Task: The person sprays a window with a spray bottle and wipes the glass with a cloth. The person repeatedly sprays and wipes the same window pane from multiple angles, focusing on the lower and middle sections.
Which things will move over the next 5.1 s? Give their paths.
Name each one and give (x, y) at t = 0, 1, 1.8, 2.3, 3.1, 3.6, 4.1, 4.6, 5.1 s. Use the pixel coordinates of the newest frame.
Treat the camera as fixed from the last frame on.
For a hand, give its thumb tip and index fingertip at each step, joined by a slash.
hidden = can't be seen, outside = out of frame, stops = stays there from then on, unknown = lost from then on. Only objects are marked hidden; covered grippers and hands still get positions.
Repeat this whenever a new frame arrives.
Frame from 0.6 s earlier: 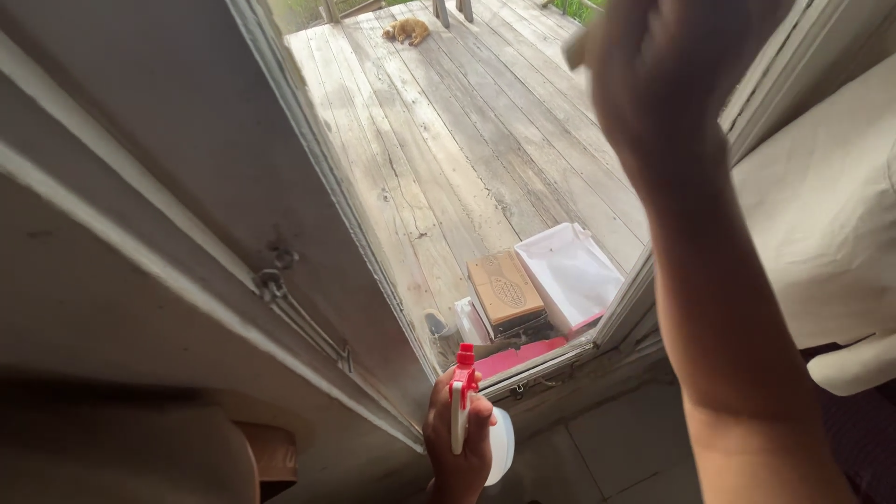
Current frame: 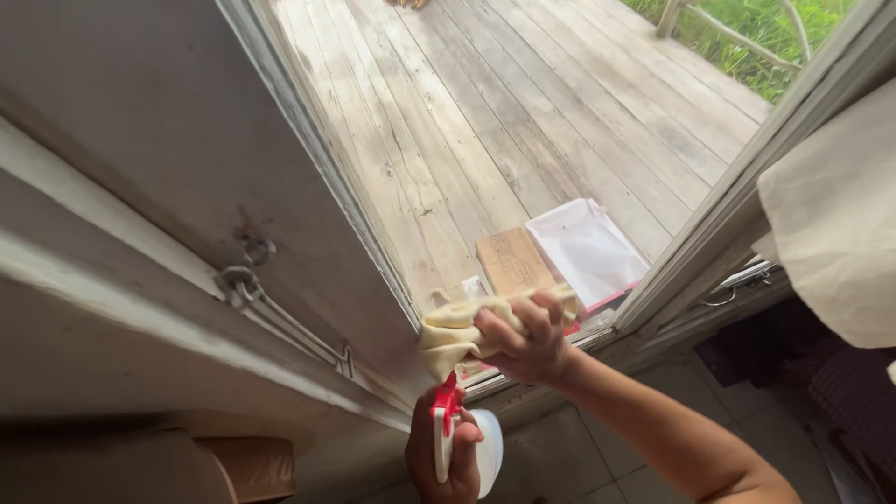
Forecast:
white spray bottle with red nozzle: (463, 437) (599, 429) (555, 416) (555, 417) outside (508, 430) (538, 424) hidden hidden
pale yellow cloth: (476, 328) outside (587, 320) (582, 323) hidden (492, 314) (543, 353) hidden hidden
left hand: (467, 437)/(472, 422) (636, 418)/(607, 407) (572, 405)/(564, 400) (573, 398)/(561, 386) (560, 457)/(551, 401) (513, 418)/(508, 398) (552, 420)/(545, 410) unknown
right hand: (464, 352)/(479, 321) outside (590, 314)/(599, 314) (579, 313)/(585, 309) unknown

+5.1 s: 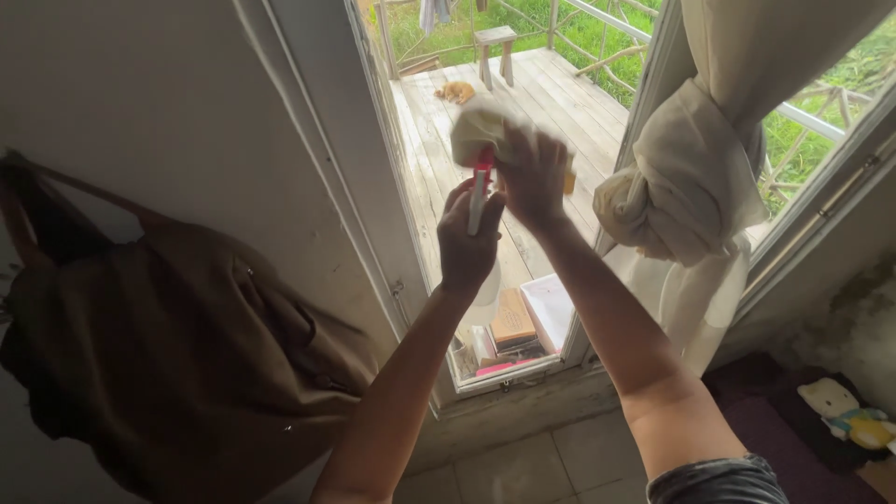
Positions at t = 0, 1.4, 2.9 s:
white spray bottle with red nozzle: (482, 224) (467, 246) (416, 198)
pale yellow cloth: (493, 132) outside outside
left hand: (504, 192)/(497, 216) (483, 211)/(478, 236) (425, 140)/(387, 90)
right hand: (500, 156)/(492, 147) (552, 3)/outside outside

